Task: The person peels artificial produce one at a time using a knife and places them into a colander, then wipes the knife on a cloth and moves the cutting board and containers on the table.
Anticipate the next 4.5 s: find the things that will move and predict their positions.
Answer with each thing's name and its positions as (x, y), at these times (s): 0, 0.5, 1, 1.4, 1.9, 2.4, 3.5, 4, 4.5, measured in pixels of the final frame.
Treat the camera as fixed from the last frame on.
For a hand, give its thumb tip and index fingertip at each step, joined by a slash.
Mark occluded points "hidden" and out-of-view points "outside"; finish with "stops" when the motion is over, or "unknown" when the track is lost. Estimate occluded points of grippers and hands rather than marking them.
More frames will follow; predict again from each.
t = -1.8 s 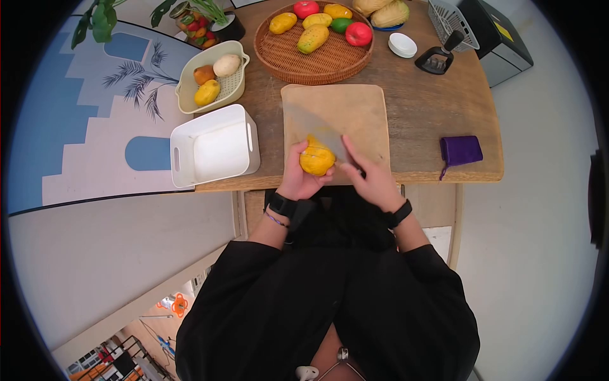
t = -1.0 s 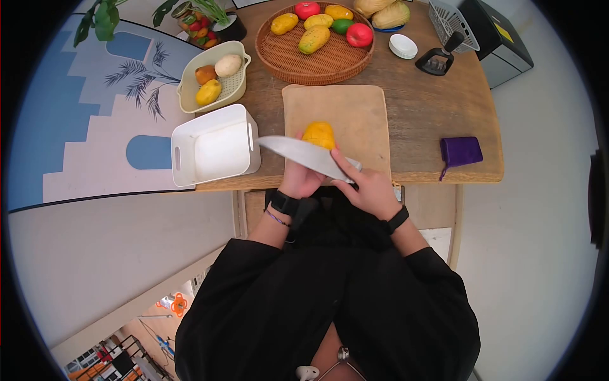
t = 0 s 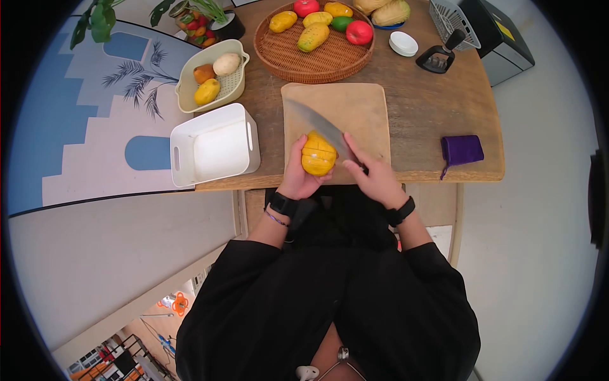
large kitchen knife: (325, 130) (307, 162) (326, 129) (319, 143) (323, 134) (311, 156) (348, 151) (317, 165) (318, 161)
yellow mango with score marks: (319, 155) (321, 141) (322, 156) (314, 153) (319, 157) (318, 138) (291, 132) (302, 132) (304, 132)
left hand: (298, 136)/(329, 140) (294, 130)/(328, 136) (300, 134)/(330, 141) (299, 132)/(329, 136) (299, 135)/(328, 141) (295, 132)/(322, 134) (265, 123)/(298, 121) (277, 123)/(309, 125) (282, 123)/(313, 125)
right hand: (344, 166)/(346, 134) (335, 188)/(329, 158) (346, 167)/(347, 135) (344, 178)/(346, 144) (340, 168)/(342, 137) (338, 186)/(335, 152) (369, 182)/(371, 152) (347, 194)/(344, 161) (348, 190)/(345, 157)

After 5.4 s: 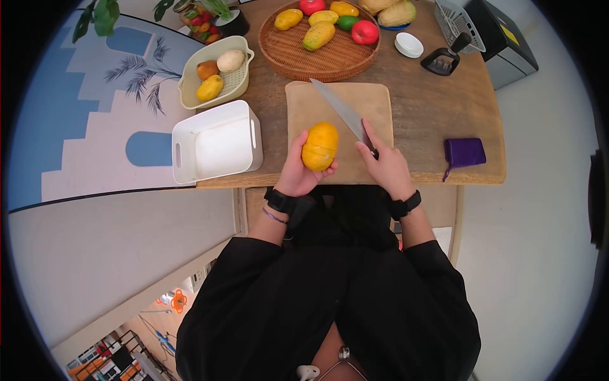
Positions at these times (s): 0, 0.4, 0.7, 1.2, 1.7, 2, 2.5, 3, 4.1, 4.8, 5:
large kitchen knife: (345, 112) (303, 158) (311, 135) (316, 137) (329, 121) (334, 124) (329, 127) (313, 160) (315, 162) (320, 141) (349, 118)
right hand: (359, 148)/(364, 120) (333, 182)/(328, 152) (336, 172)/(338, 138) (343, 173)/(344, 139) (348, 161)/(353, 128) (351, 164)/(355, 132) (347, 166)/(351, 133) (342, 188)/(338, 155) (344, 188)/(340, 156) (342, 178)/(344, 145) (366, 154)/(372, 126)

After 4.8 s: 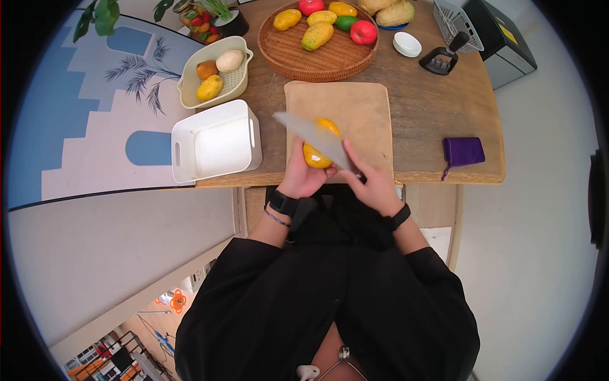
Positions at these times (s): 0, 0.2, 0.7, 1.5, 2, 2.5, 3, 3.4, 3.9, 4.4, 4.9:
large kitchen knife: (319, 140) (347, 117) (307, 157) (304, 163) (335, 123) (316, 146) (323, 131) (335, 132) (317, 143) (336, 131) (340, 129)
yellow mango with score marks: (321, 148) (323, 147) (324, 136) (327, 139) (324, 149) (324, 134) (318, 154) (319, 150) (317, 153) (320, 148) (316, 152)
left hand: (299, 129)/(327, 133) (307, 131)/(335, 141) (302, 130)/(331, 132) (304, 130)/(334, 136) (308, 132)/(333, 136) (299, 130)/(326, 129) (301, 133)/(329, 137) (305, 133)/(327, 136) (297, 135)/(327, 137) (304, 134)/(330, 137) (296, 143)/(320, 142)
right hand: (340, 176)/(343, 143) (364, 152)/(370, 124) (336, 188)/(332, 155) (337, 192)/(331, 158) (351, 163)/(356, 131) (346, 179)/(349, 144) (345, 169)/(350, 136) (351, 171)/(357, 138) (339, 177)/(342, 144) (350, 169)/(359, 136) (354, 169)/(362, 135)

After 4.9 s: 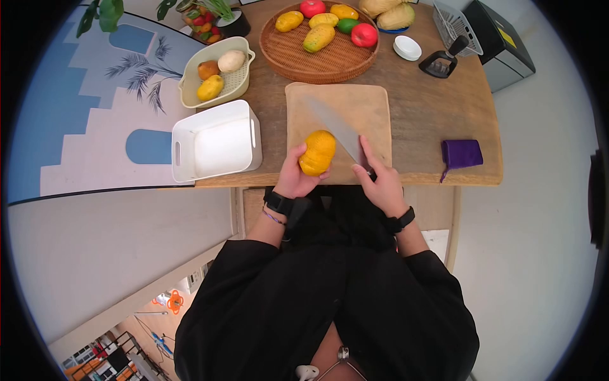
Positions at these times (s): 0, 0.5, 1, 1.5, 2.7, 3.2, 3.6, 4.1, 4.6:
large kitchen knife: (341, 130) (348, 131) (331, 133) (334, 140) (409, 129) (414, 168) stops
yellow mango with score marks: (317, 152) (320, 149) (312, 142) (315, 147) hidden (234, 79) stops
yellow-green speckled papaya: (319, 38) (319, 38) (319, 38) (319, 38) (319, 38) (322, 34) (332, 29) (340, 137) (314, 166)
left hand: (297, 143)/(321, 143) (315, 151)/(313, 132) (297, 140)/(308, 126) (331, 163)/(317, 130) (274, 55)/(267, 43) (324, 49)/(307, 31) (332, 39)/(316, 23) (343, 147)/(336, 121) (325, 181)/(312, 148)
right hand: (354, 170)/(362, 136) (360, 168)/(367, 140) (346, 174)/(354, 142) (353, 180)/(358, 146) (411, 164)/(424, 144) (413, 196)/(425, 180) stops

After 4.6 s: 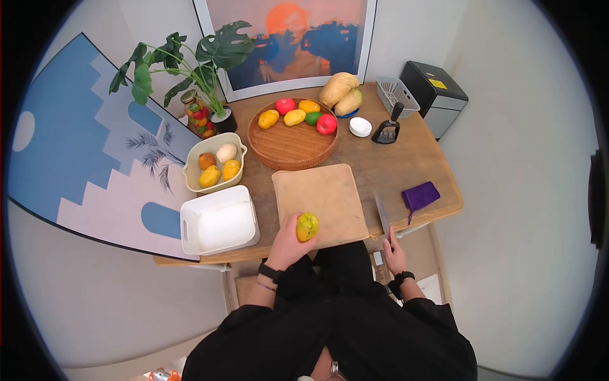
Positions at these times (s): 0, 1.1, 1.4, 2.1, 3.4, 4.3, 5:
large kitchen knife: (383, 216) (374, 219) (328, 215) (316, 222) (324, 206) (333, 216) (311, 227)
yellow-green speckled papaya: (306, 227) (315, 210) (297, 209) (289, 206) (290, 214) (281, 210) (289, 218)
left hand: (316, 237)/(303, 214) (323, 225)/(310, 197) (308, 220)/(289, 197) (295, 216)/(280, 193) (297, 221)/(286, 204) (280, 221)/(270, 196) (271, 209)/(285, 202)
right hand: (385, 241)/(393, 226) (380, 240)/(385, 224) (353, 242)/(347, 223) (342, 242)/(331, 229) (340, 234)/(342, 209) (356, 237)/(352, 214) (342, 246)/(332, 223)

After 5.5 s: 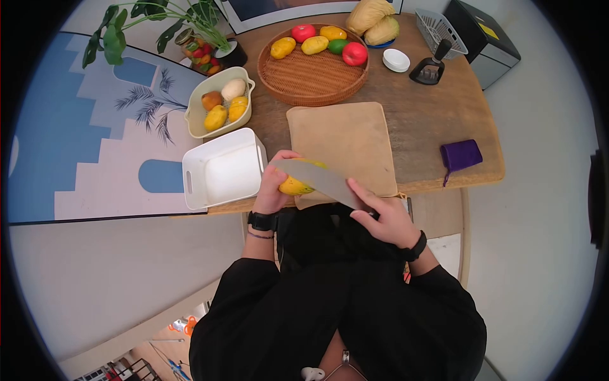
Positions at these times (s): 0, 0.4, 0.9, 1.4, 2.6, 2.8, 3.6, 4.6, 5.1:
large kitchen knife: (323, 181) (316, 174) (333, 156) (345, 150) (339, 144) (331, 153) (451, 171) (464, 141) (458, 138)
yellow-green speckled papaya: (301, 178) (303, 176) (308, 170) (312, 169) (296, 164) (298, 169) (301, 171) (315, 152) (315, 152)
left hand: (279, 172)/(297, 159) (299, 172)/(293, 155) (311, 182)/(298, 155) (313, 190)/(301, 151) (272, 162)/(302, 157) (271, 163)/(306, 158) (288, 164)/(313, 164) (374, 172)/(377, 147) (450, 174)/(455, 155)
right hand: (354, 214)/(351, 180) (350, 202)/(349, 168) (357, 194)/(358, 164) (364, 188)/(365, 161) (356, 187)/(363, 153) (350, 194)/(353, 164) (450, 203)/(452, 194) (464, 181)/(473, 167) (460, 176)/(467, 163)

